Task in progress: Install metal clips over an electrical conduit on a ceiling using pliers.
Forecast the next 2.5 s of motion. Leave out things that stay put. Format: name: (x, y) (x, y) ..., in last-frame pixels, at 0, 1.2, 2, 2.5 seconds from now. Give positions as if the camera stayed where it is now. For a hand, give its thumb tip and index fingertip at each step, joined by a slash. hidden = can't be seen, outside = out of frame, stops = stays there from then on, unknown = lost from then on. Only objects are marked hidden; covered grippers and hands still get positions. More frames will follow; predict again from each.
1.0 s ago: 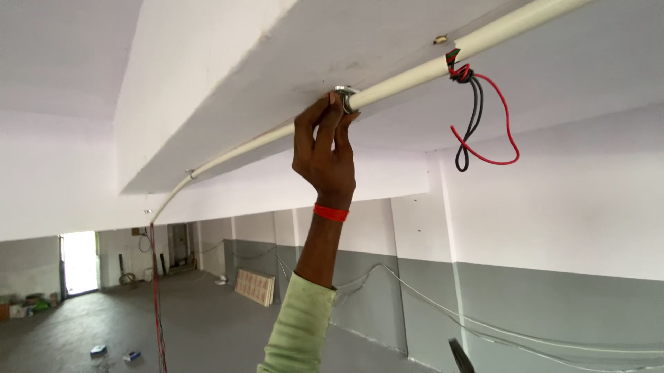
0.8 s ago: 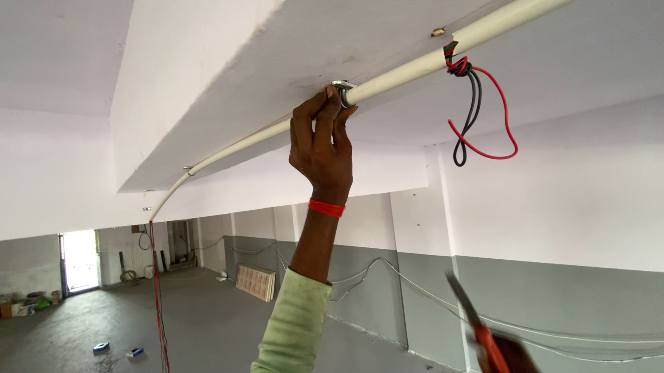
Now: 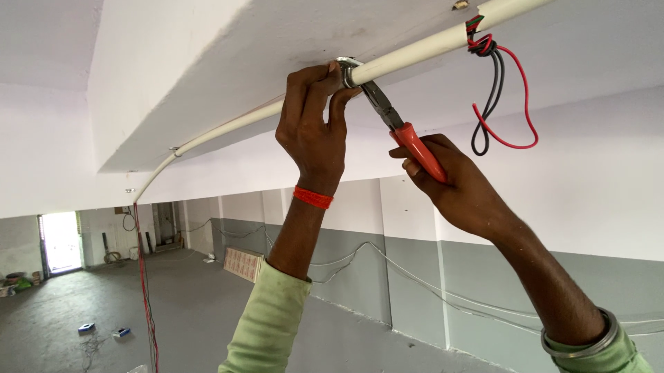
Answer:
red-handled pliers: (403, 132) (407, 106) (419, 97) (438, 125)
metal conduit clip: (348, 74) (345, 72) (347, 72) (330, 80)
left hand: (350, 81)/(340, 73) (348, 82)/(337, 71) (352, 83)/(327, 70) (357, 81)/(237, 52)
right hand: (408, 167)/(400, 147) (437, 139)/(430, 109) (461, 127)/(444, 100) (527, 143)/(498, 106)

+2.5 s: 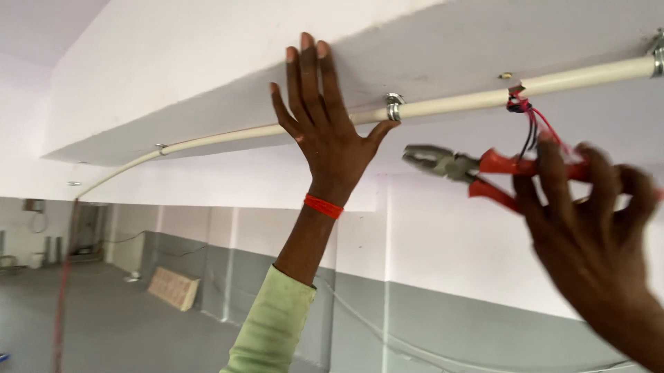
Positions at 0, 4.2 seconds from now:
red-handled pliers: (475, 170) (485, 307)
metal conduit clip: (394, 109) (412, 123)
left hand: (409, 115)/(323, 61) (416, 125)/(407, 121)
right hand: (555, 201)/(538, 165) (514, 363)/(498, 332)

